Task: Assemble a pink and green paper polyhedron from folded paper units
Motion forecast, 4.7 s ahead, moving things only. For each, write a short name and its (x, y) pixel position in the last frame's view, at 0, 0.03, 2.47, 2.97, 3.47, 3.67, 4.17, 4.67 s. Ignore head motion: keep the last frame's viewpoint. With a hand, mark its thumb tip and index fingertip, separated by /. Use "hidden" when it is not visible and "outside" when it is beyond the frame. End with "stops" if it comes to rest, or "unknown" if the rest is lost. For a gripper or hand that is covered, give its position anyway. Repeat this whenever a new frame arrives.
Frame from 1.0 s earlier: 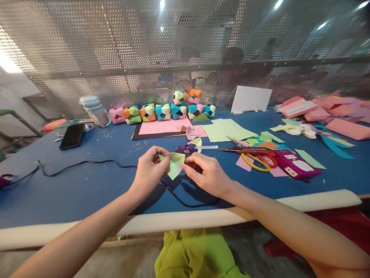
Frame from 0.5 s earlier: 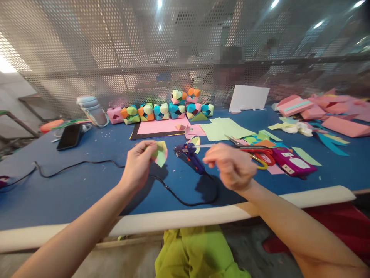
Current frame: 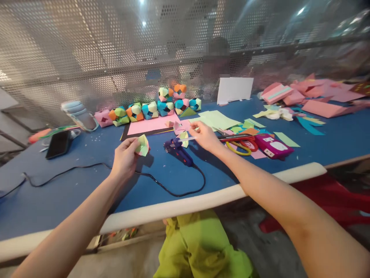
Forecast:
pink and green folded paper unit: (143, 145) (142, 146) (85, 163) (115, 150) (106, 148) (127, 140) (171, 139) (170, 140)
left hand: (143, 141)/(142, 141) (143, 142)/(142, 141) (76, 160)/(79, 157) (110, 148)/(111, 149) (102, 147)/(103, 147) (124, 138)/(126, 137) (170, 138)/(167, 136) (168, 146)/(167, 136)
right hand: (190, 129)/(190, 127) (189, 132)/(188, 130) (144, 137)/(150, 144) (191, 122)/(193, 129) (184, 138)/(188, 142) (188, 137)/(188, 140) (190, 134)/(195, 134) (187, 138)/(190, 136)

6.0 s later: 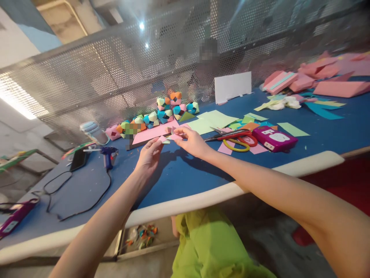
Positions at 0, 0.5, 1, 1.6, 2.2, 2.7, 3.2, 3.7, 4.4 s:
pink and green folded paper unit: (164, 140) (167, 144) (157, 140) (158, 141) (159, 140) (163, 140) (163, 142) (168, 150) (169, 150)
pink and green folded paper unit: (173, 137) (174, 137) (172, 141) (171, 142) (170, 141) (172, 140) (172, 142) (173, 150) (173, 150)
left hand: (163, 141)/(159, 139) (168, 147)/(164, 141) (158, 141)/(151, 134) (160, 140)/(153, 133) (162, 140)/(155, 134) (166, 143)/(161, 136) (166, 146)/(163, 138) (170, 151)/(167, 143) (164, 151)/(164, 144)
right hand: (175, 140)/(173, 135) (176, 141)/(172, 136) (172, 145)/(172, 141) (170, 146)/(172, 142) (170, 144)/(172, 140) (171, 143)/(172, 140) (173, 146)/(170, 143) (176, 151)/(174, 144) (180, 146)/(175, 141)

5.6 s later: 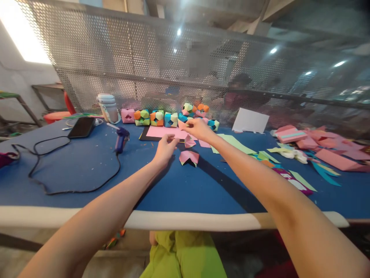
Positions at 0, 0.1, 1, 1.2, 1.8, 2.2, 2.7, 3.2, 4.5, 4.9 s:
pink and green folded paper unit: hidden (180, 139) (176, 136) (177, 134) (195, 145) (195, 146) (194, 144) (192, 144) stops
pink and green folded paper unit: (190, 141) (190, 141) (193, 135) (194, 134) (206, 139) (203, 138) (205, 136) (198, 138) (195, 143) (195, 145)
left hand: (179, 139)/(177, 137) (179, 133)/(177, 133) (178, 138)/(176, 131) (181, 139)/(178, 130) (196, 153)/(195, 140) (199, 153)/(196, 141) (198, 152)/(194, 139) (197, 151)/(193, 139) (188, 142)/(186, 136) (193, 143)/(190, 137)
right hand: (184, 128)/(185, 131) (179, 135)/(179, 136) unknown

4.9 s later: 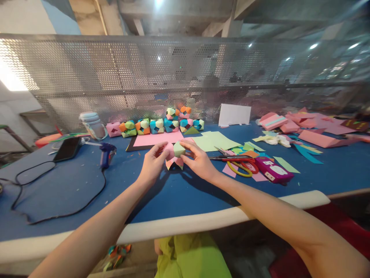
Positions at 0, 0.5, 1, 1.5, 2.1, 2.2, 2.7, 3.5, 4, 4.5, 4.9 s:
pink and green folded paper unit: (171, 162) (171, 162) (171, 162) (171, 162) (173, 161) (172, 160) (174, 157) (176, 156) (179, 157) (185, 155) (183, 154)
pink and green folded paper unit: (179, 162) (179, 162) (179, 162) (179, 162) (180, 163) (179, 161) (177, 151) (179, 152) (182, 154) (188, 155) (188, 156)
pink and green folded paper unit: (169, 151) (171, 151) (167, 154) (164, 150) (159, 153) (160, 153) (154, 153) (160, 158) (165, 161) hidden hidden
pink and green folded paper unit: (179, 149) (179, 150) (173, 154) (159, 150) (152, 148) (151, 147) (146, 148) (153, 151) (160, 157) (160, 156) (165, 163)
left hand: (170, 149)/(169, 143) (168, 147)/(171, 145) (179, 154)/(173, 148) (166, 145)/(163, 139) (153, 140)/(156, 142) (152, 139)/(157, 142) (143, 141)/(152, 140) (152, 145)/(158, 144) (163, 149)/(167, 149) (166, 153)/(161, 149) (170, 159)/(165, 157)
right hand: (181, 156)/(177, 144) (181, 153)/(179, 146) (177, 161)/(176, 153) (190, 150)/(178, 142) (185, 168)/(170, 159) (182, 169)/(170, 158) (180, 151)/(178, 147) (175, 160)/(175, 148) (177, 159)/(174, 147) (185, 161)/(180, 149) (184, 166)/(180, 150)

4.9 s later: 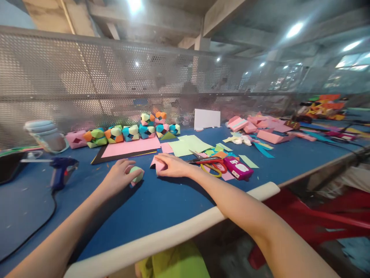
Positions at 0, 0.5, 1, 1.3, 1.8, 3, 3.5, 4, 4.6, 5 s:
pink and green folded paper unit: (161, 164) (162, 165) (165, 155) (163, 155) (162, 154) (159, 156) (159, 157) (160, 157) (159, 157) (158, 154)
pink and green folded paper unit: hidden hidden (132, 169) (133, 165) (137, 156) (139, 161) (143, 155) (137, 155) (141, 155) (142, 153)
pink and green folded paper unit: (136, 175) (137, 172) (132, 162) (130, 158) (130, 160) (131, 161) (134, 164) (128, 164) (135, 166) (134, 164)
left hand: (141, 170)/(137, 167) (143, 172)/(139, 170) (136, 158)/(133, 155) (132, 159)/(132, 149) (131, 163)/(130, 148) (137, 169)/(133, 149) (138, 171)/(140, 153) (135, 169)/(134, 155) (137, 172)/(141, 154) (135, 173)/(141, 151)
right hand: (157, 175)/(153, 158) (158, 173)/(153, 159) (157, 163)/(157, 150) (154, 162)/(155, 147) (152, 164)/(152, 143) (148, 165)/(152, 149) (148, 167)/(150, 148) (149, 169)/(149, 144) (148, 169)/(148, 146) (149, 163)/(148, 144)

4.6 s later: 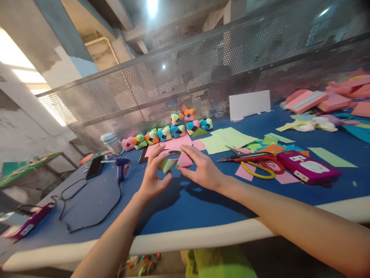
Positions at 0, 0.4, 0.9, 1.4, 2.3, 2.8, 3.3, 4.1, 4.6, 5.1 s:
pink and green folded paper unit: (184, 161) (183, 157) (183, 156) (183, 156) (182, 158) (181, 160) (178, 164) (178, 166) (178, 161) (175, 164)
pink and green folded paper unit: (187, 157) (186, 154) (186, 152) (186, 152) (185, 153) (183, 155) (180, 158) (179, 158) (180, 156) (178, 160)
left hand: (170, 170)/(171, 154) (169, 171)/(171, 152) (169, 171)/(171, 155) (172, 172)/(171, 154) (169, 169)/(163, 147) (159, 165)/(159, 148) (157, 160)/(159, 149) (161, 159)/(163, 151) (157, 155)/(164, 153) (159, 153)/(169, 154)
right hand: (179, 167)/(177, 146) (180, 162)/(176, 144) (181, 159)/(177, 142) (180, 161)/(177, 143) (179, 163)/(176, 145) (178, 166)/(175, 147) (177, 169)/(172, 151) (175, 172)/(171, 152) (180, 169)/(172, 148) (177, 169)/(170, 152)

